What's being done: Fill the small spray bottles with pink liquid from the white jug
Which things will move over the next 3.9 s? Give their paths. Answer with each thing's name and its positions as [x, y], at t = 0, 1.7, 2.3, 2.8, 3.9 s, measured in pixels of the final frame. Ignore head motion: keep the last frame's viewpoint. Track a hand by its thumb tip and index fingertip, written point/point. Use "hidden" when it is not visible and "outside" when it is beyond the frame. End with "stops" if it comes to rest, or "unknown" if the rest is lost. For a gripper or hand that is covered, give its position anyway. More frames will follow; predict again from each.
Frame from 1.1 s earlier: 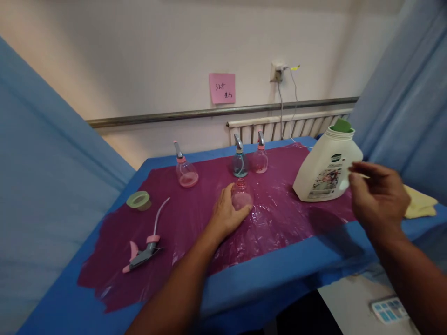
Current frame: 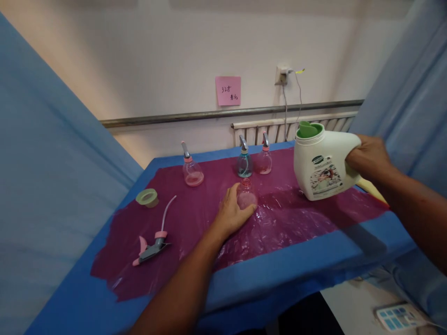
white jug with green spout: [325, 166] [295, 175] [290, 177] stops
clear pink spray bottle: [246, 196] [245, 195] [227, 193] [222, 186] [226, 179]
left hand: [253, 205]/[240, 184] [251, 206]/[238, 186] [232, 203]/[221, 178] [226, 199]/[219, 173] [217, 192]/[224, 165]
right hand: [342, 151]/[336, 150] [307, 154]/[307, 153] [301, 156]/[302, 154] [299, 157]/[299, 155] [295, 159]/[295, 157]

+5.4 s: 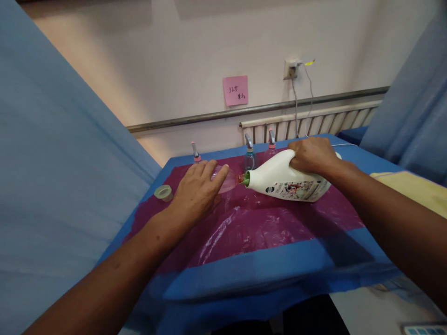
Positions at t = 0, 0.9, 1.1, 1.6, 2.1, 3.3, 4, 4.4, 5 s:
clear pink spray bottle: [226, 180] [227, 180] [227, 180] [228, 180] [229, 181] [231, 178] [234, 175] [238, 172] hidden
left hand: [214, 191]/[225, 169] [213, 192]/[226, 171] [212, 190]/[225, 170] [213, 190]/[226, 171] [213, 189]/[226, 170] [212, 184]/[230, 169] [218, 175]/[236, 166] [225, 173]/[242, 168] [228, 171]/[246, 164]

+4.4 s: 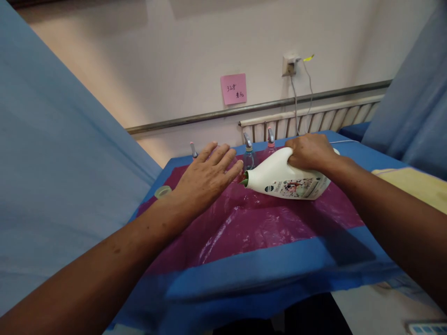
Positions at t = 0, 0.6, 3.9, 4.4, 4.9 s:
white jug with green spout: [289, 176] [291, 175] [327, 169] stops
clear pink spray bottle: [236, 172] hidden hidden [249, 192] [250, 192]
grey and pink spray head with tube: hidden hidden [172, 180] [246, 142] [240, 163]
right hand: [290, 157]/[288, 154] [292, 156]/[291, 154] [185, 191]/[167, 189] [238, 161]/[241, 151] [238, 181]/[239, 170]

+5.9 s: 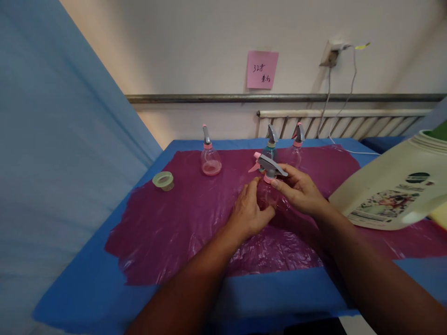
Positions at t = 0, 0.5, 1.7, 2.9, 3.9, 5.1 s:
clear pink spray bottle: [267, 195] [269, 196] [268, 198] [268, 199] [268, 199] [248, 163]
grey and pink spray head with tube: [270, 167] [270, 167] [271, 166] [271, 166] [271, 167] [246, 137]
left hand: [271, 206]/[262, 177] [274, 206]/[264, 183] [272, 206]/[265, 172] [275, 205]/[265, 171] [273, 206]/[264, 171] [268, 204]/[267, 193]
right hand: [270, 181]/[267, 172] [264, 185]/[269, 170] [266, 182]/[273, 163] [265, 184]/[273, 162] [266, 183]/[270, 171] [243, 146]/[247, 141]

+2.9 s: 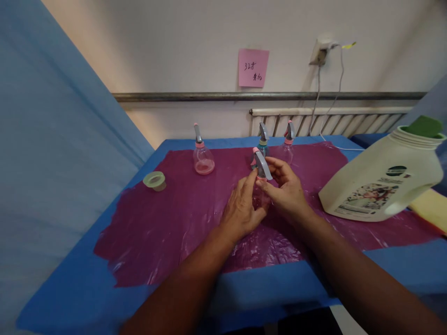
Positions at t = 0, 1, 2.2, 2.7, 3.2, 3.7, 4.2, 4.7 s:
clear pink spray bottle: [261, 197] [261, 197] [240, 162] [235, 162] stops
grey and pink spray head with tube: [261, 165] [261, 165] [238, 136] stops
clear pink spray bottle: [203, 161] [203, 161] [203, 161] [203, 161] [203, 167] [214, 169] [262, 191] [262, 194]
grey and pink spray head with tube: [198, 134] [198, 134] [198, 134] [198, 134] [200, 141] [224, 131] [274, 159] [266, 169]
left hand: [266, 202]/[257, 169] [265, 203]/[255, 170] [261, 201]/[259, 191] [261, 206]/[260, 198] [265, 208]/[270, 202] [268, 205]/[266, 206] [267, 201]/[255, 172] [271, 203]/[259, 186]
right hand: [256, 182]/[264, 160] [257, 181]/[261, 169] [235, 145]/[240, 140] [216, 146]/[214, 130] [198, 152]/[198, 146] [213, 150]/[216, 138] [261, 176]/[268, 168] [255, 183]/[268, 167]

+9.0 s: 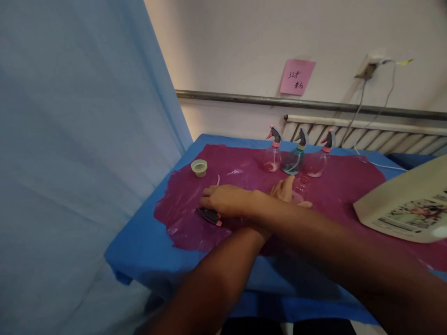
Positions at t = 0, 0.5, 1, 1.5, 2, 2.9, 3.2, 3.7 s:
white jug with green spout: [413, 204] [413, 204] [413, 204] [416, 192] [399, 185] [369, 182] [361, 181] [358, 182]
clear pink spray bottle: [299, 191] [298, 181] [291, 188] [289, 188] [288, 190] [288, 185] [276, 186] [282, 177]
grey and pink spray head with tube: [210, 216] [220, 205] stops
left hand: [309, 206]/[294, 176] [298, 199]/[291, 171] [298, 200]/[287, 173] [295, 200]/[285, 173] [295, 201]/[282, 173] [291, 192]/[280, 167] [280, 191]/[271, 167] [286, 183]/[282, 154]
right hand: [211, 209]/[207, 211] [277, 203]/[265, 192] outside [446, 199]/[436, 196] [432, 175]/[422, 174] unknown

